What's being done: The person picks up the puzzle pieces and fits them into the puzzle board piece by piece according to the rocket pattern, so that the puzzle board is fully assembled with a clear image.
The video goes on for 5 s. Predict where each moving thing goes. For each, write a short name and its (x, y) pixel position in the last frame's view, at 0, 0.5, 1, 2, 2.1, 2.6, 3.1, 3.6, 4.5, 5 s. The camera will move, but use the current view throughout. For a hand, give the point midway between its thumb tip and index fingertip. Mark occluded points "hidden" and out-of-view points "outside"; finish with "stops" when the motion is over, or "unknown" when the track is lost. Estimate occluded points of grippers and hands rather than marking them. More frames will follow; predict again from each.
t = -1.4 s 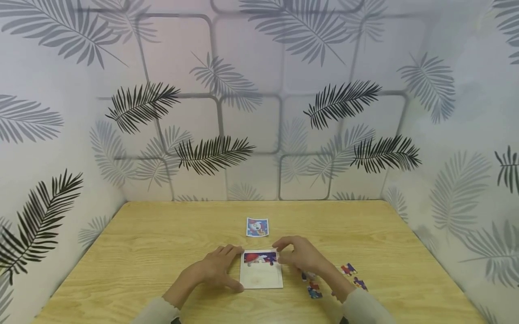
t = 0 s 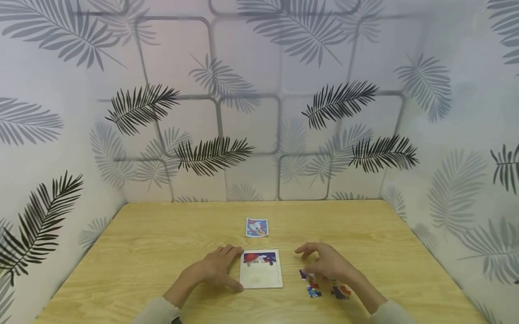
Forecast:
white and blue edge puzzle piece: (306, 274) (306, 274) (306, 273) (305, 270) (305, 270) (301, 263) (288, 259) (275, 257) (254, 265) (249, 266)
right hand: (297, 253) (303, 260) (304, 263) (303, 263) (303, 264) (298, 256) (287, 251) (277, 250) (258, 256) (252, 259)

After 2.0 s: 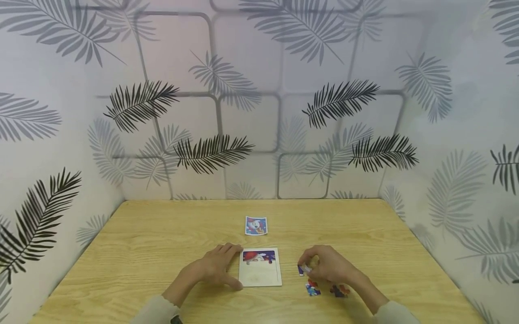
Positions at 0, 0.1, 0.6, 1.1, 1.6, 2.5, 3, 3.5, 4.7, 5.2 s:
white and blue edge puzzle piece: (304, 269) (304, 269) (301, 262) (288, 257) (274, 255) (253, 263) (248, 264) stops
right hand: (302, 262) (302, 262) (297, 254) (286, 250) (277, 248) (257, 255) (252, 257) stops

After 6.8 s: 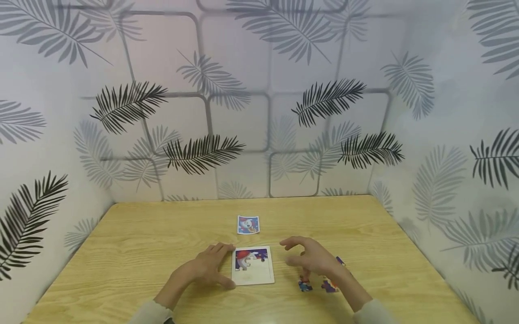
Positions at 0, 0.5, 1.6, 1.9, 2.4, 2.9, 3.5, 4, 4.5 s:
white puzzle piece with black spot: (321, 268) (321, 268) (321, 268) (322, 268) (320, 268) (320, 266) (313, 263) (303, 259) (289, 255)
right hand: (283, 245) (296, 246) (318, 257) (319, 259) (316, 261) (316, 260) (307, 254) (299, 247) (286, 243)

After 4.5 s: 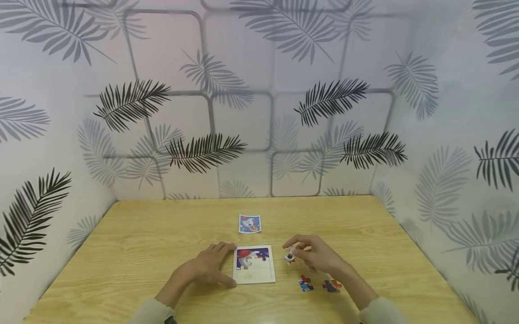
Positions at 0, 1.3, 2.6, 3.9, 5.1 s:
white puzzle piece with black spot: (290, 255) (257, 263) stops
right hand: (287, 243) (258, 251) (254, 251) (256, 252) (281, 238)

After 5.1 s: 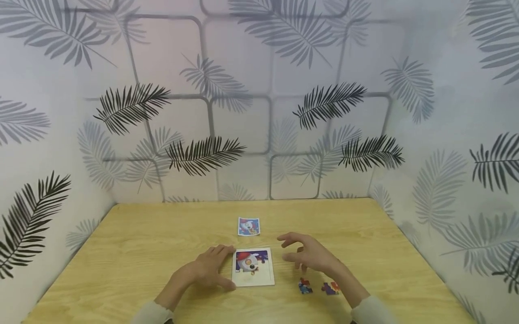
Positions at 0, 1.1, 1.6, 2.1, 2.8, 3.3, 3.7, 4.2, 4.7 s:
right hand: (280, 240) (320, 245) (332, 249) (332, 253) (333, 256) (332, 254) (332, 254) (332, 255) (328, 252)

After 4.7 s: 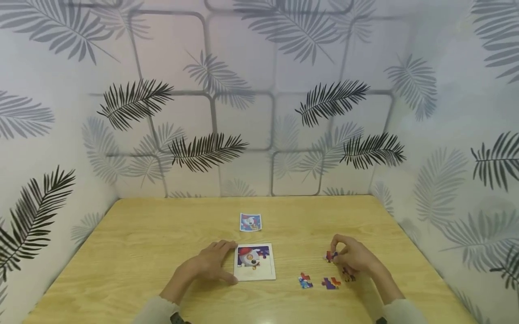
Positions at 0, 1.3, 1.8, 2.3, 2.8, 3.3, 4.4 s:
red and purple puzzle piece: (331, 256) (292, 245) (280, 246) (267, 254) (265, 256) stops
right hand: (329, 248) (294, 236) (283, 237) (272, 242) (269, 245) (267, 250) (267, 254)

